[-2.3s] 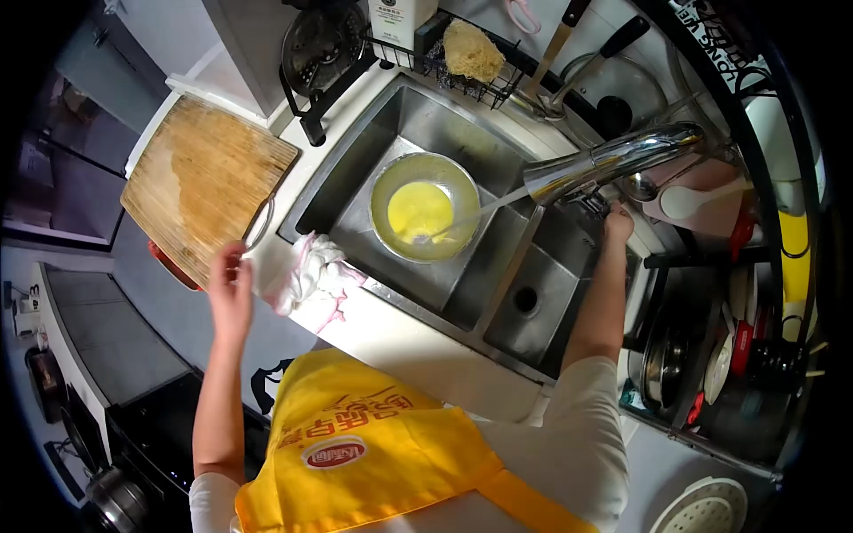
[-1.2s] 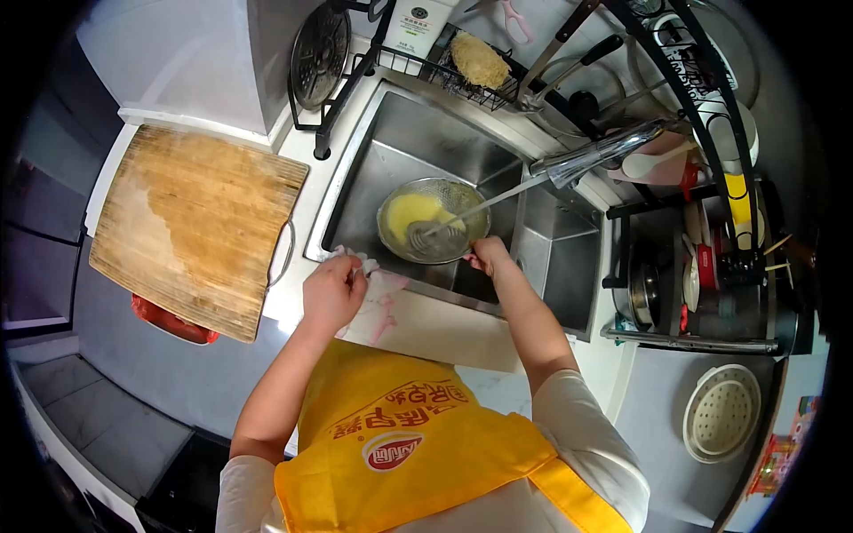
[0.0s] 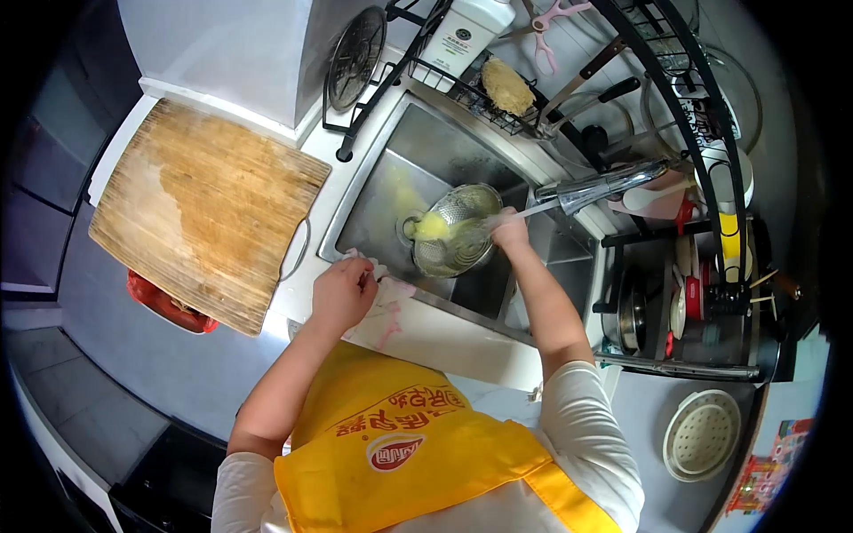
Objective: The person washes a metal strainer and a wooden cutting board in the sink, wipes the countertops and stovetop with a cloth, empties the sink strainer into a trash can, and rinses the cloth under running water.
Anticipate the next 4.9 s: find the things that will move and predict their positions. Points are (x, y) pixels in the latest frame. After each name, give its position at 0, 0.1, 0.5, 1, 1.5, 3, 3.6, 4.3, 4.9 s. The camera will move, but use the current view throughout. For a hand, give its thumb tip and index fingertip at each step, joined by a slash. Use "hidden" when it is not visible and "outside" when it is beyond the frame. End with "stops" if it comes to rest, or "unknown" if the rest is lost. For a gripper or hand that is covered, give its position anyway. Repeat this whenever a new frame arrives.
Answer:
metal strainer bowl: (457, 231) (456, 230) (447, 225) (432, 244) (441, 240) (441, 240) (441, 240) (434, 242) (425, 245)
white cloth with pink trim: (382, 301) (382, 302) (381, 299) (380, 299) (372, 294) (264, 187) stops
yellow loofah sponge: (508, 85) (508, 85) (508, 85) (508, 85) (508, 85) (528, 50) (529, 34) (430, 223) hidden
left hand: (369, 278)/(368, 270) (368, 279)/(368, 270) (368, 277)/(367, 268) (372, 274)/(373, 268) (387, 329)/(392, 300) (511, 30)/outside outside (392, 240)/(387, 218) (381, 239)/(380, 214)
right hand: (494, 221)/(497, 222) (493, 222)/(496, 220) (487, 211)/(488, 209) (471, 269)/(476, 270) (475, 217)/(465, 215) (533, 46)/(548, 47) (533, 35)/(552, 28) (430, 224)/(433, 218) (404, 223)/(403, 216)

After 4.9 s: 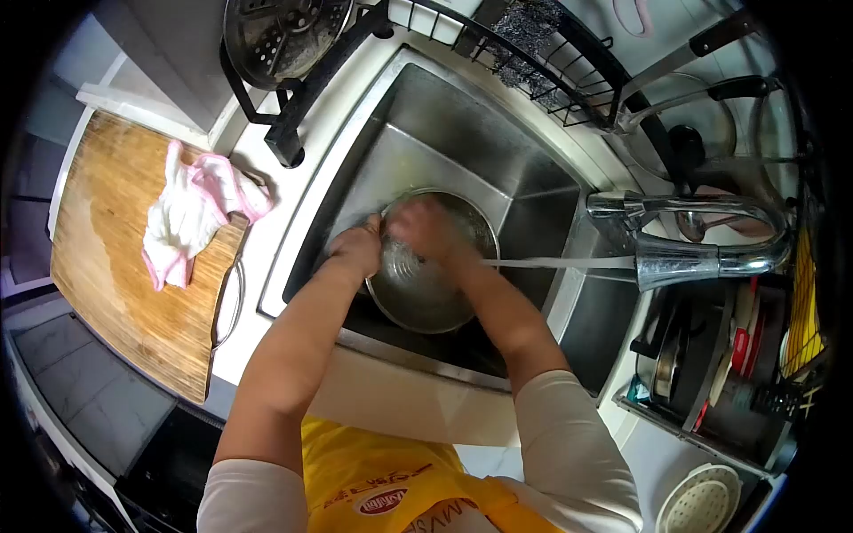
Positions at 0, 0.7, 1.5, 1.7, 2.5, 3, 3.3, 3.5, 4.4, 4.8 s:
yellow loofah sponge: hidden hidden hidden (395, 257) hidden hidden hidden (382, 299) hidden hidden
left hand: (366, 259)/(369, 221) (375, 256)/(379, 217) (374, 257)/(378, 232) (379, 245)/(378, 237) (373, 246)/(376, 221) (378, 242)/(385, 221) (381, 249)/(386, 225) (376, 247)/(379, 216) (384, 240)/(388, 215) (380, 252)/(385, 214)
right hand: (401, 235)/(400, 225) (432, 306)/(432, 294) (453, 287)/(452, 276) (387, 256)/(383, 245) (386, 291)/(381, 281) (404, 269)/(403, 257) (444, 283)/(447, 268) (380, 275)/(380, 265) (433, 307)/(428, 293) (441, 287)/(438, 284)

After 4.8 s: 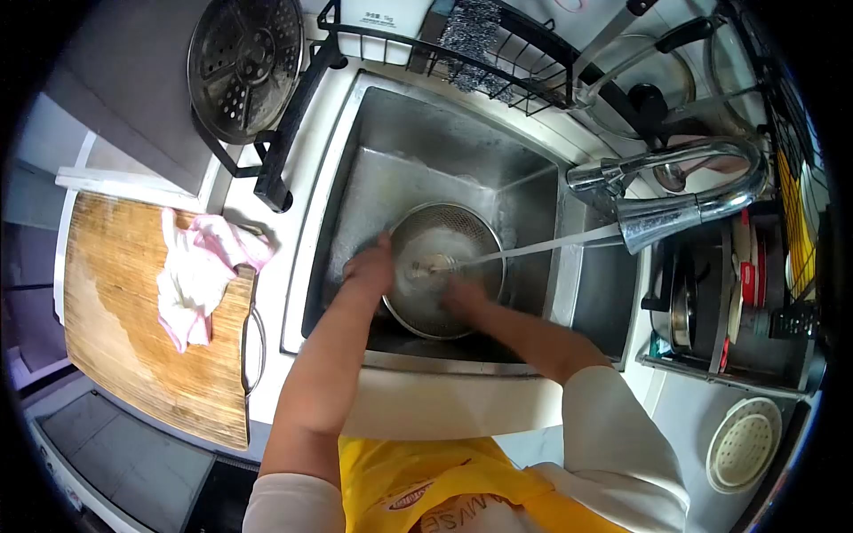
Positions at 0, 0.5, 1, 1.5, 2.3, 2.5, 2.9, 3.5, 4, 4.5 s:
metal strainer bowl: (443, 270) (449, 273) (467, 268) (489, 264) (471, 275) (472, 270) (470, 252) (440, 236) (451, 268) (485, 274)
yellow loofah sponge: hidden hidden (543, 340) (491, 281) hidden hidden hidden (495, 255) hidden hidden
left hand: (382, 272)/(378, 235) (384, 274)/(387, 232) (433, 326)/(431, 319) (439, 242)/(449, 254) (431, 233)/(443, 251) (430, 229)/(449, 241) (424, 221)/(444, 234) (370, 231)/(398, 215) (397, 230)/(410, 236) (461, 238)/(467, 250)
right hand: (446, 292)/(444, 289) (453, 303)/(452, 301) (548, 334)/(548, 316) (483, 307)/(483, 289) (452, 217)/(454, 216) (454, 246)/(459, 244) (506, 193)/(500, 197) (472, 264)/(495, 242) (488, 230)/(491, 227) (475, 209)/(481, 209)

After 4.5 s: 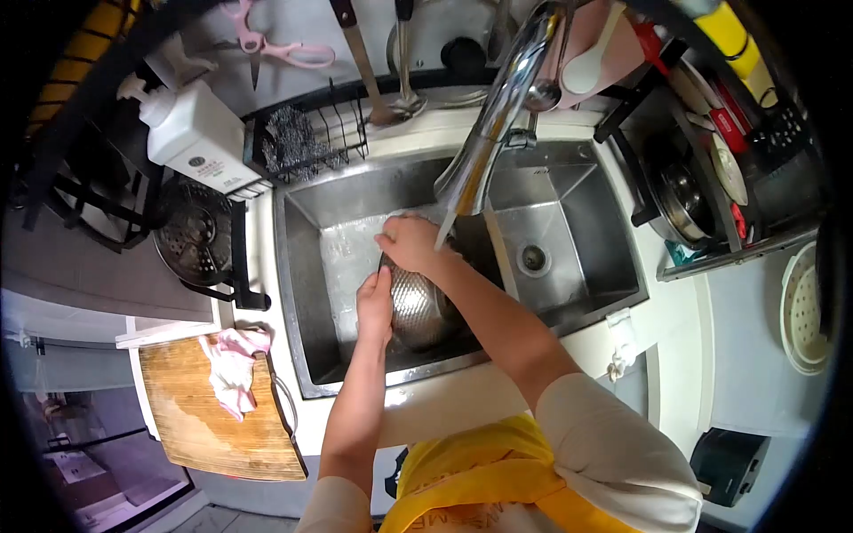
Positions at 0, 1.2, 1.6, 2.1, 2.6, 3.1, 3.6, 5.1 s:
metal strainer bowl: (421, 285) (414, 289) (397, 308) (371, 312) (375, 314) (376, 313) (375, 314) (414, 314)
yellow loofah sponge: hidden (438, 244) (434, 218) (429, 189) (425, 164) (391, 177) hidden (397, 264)
left hand: (385, 269)/(398, 274) (423, 282)/(428, 274) (411, 355)/(404, 348) (392, 357)/(387, 353) (393, 359)/(391, 352) (390, 362)/(389, 357) (388, 360)/(390, 357) (405, 347)/(400, 337)
right hand: (382, 243)/(392, 239) (434, 263)/(438, 234) (398, 331)/(391, 324) (376, 178)/(382, 177) (397, 180)/(392, 166) (370, 181)/(355, 169) (308, 225)/(302, 221) (373, 266)/(366, 266)

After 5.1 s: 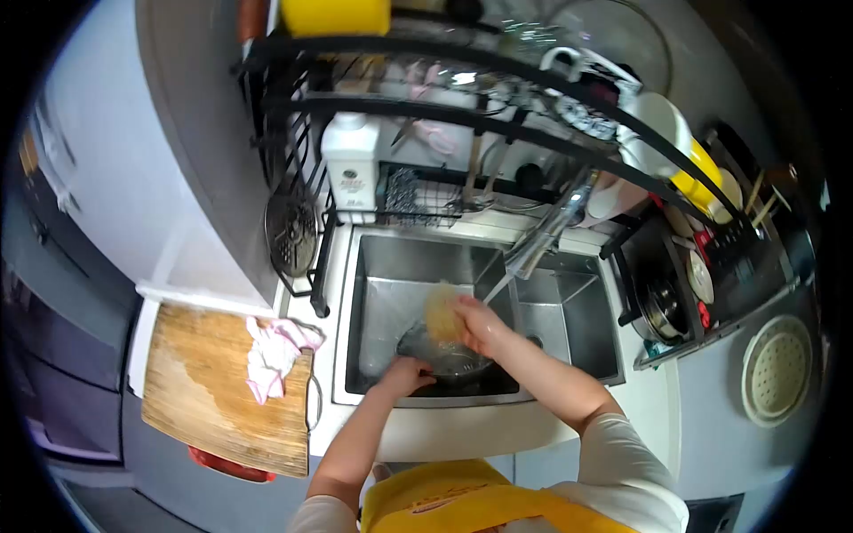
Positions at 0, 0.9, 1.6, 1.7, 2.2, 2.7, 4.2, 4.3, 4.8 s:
metal strainer bowl: (446, 354) (502, 306) (496, 306) (472, 314) (464, 340) (620, 118) hidden hidden hidden
yellow loofah sponge: (444, 313) (430, 190) stops
left hand: (433, 379)/(430, 372) (500, 296)/(510, 289) (458, 291)/(458, 287) (422, 306)/(421, 298) (395, 330)/(399, 327) (403, 373)/(400, 367) (400, 367)/(400, 363) (400, 365)/(400, 359) (155, 399)/(136, 393)
right hand: (448, 298)/(438, 300) (557, 326)/(551, 324) (550, 232)/(551, 225) (546, 235)/(550, 221) (523, 326)/(513, 324) (766, 142)/(729, 124) (455, 369)/(454, 353) (461, 368)/(455, 351) (360, 389)/(349, 362)

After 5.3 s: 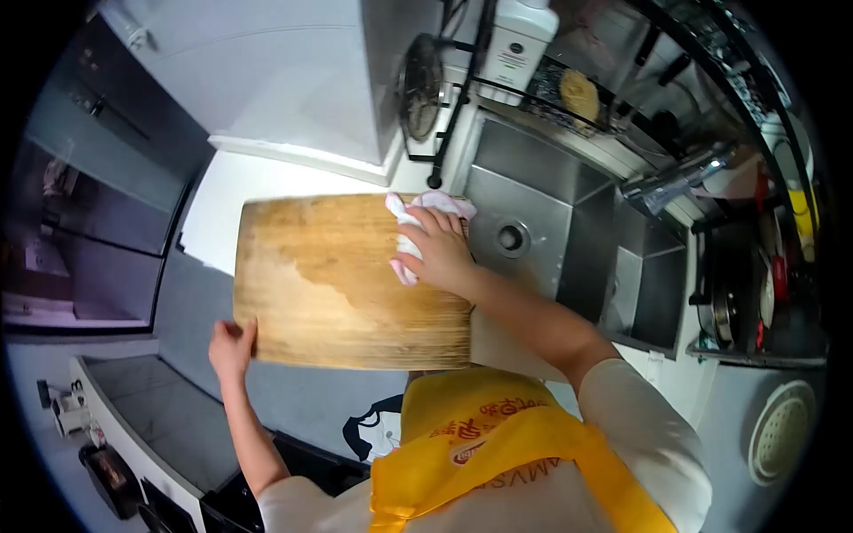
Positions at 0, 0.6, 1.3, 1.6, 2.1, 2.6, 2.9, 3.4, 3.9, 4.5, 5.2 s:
white cloth with pink trim: (420, 229) (636, 225) (658, 219) (646, 228) (566, 212) (524, 273) (464, 201) (538, 226) (553, 219) (518, 234) (497, 237)
wooden cutting board: (353, 281) (510, 278) (532, 254) (539, 261) (527, 263) (530, 254) (522, 253) (520, 252) (517, 250) (523, 253) (525, 254)
left hand: (254, 324)/(235, 328) (483, 364)/(488, 353) (576, 311)/(580, 328) (575, 306)/(583, 325) (487, 244)/(479, 239) (474, 240)/(472, 237) (467, 230)/(461, 223) (465, 226)/(460, 221) (465, 227)/(462, 224) (473, 231)/(470, 232) (476, 232)/(471, 234)
right hand: (403, 258)/(403, 231) (653, 214)/(658, 196) (666, 228)/(666, 188) (654, 223)/(658, 202) (602, 202)/(595, 204) (524, 284)/(525, 263) (473, 198)/(471, 193) (524, 238)/(523, 226) (555, 216)/(563, 216) (537, 243)/(539, 241) (515, 254)/(516, 238)

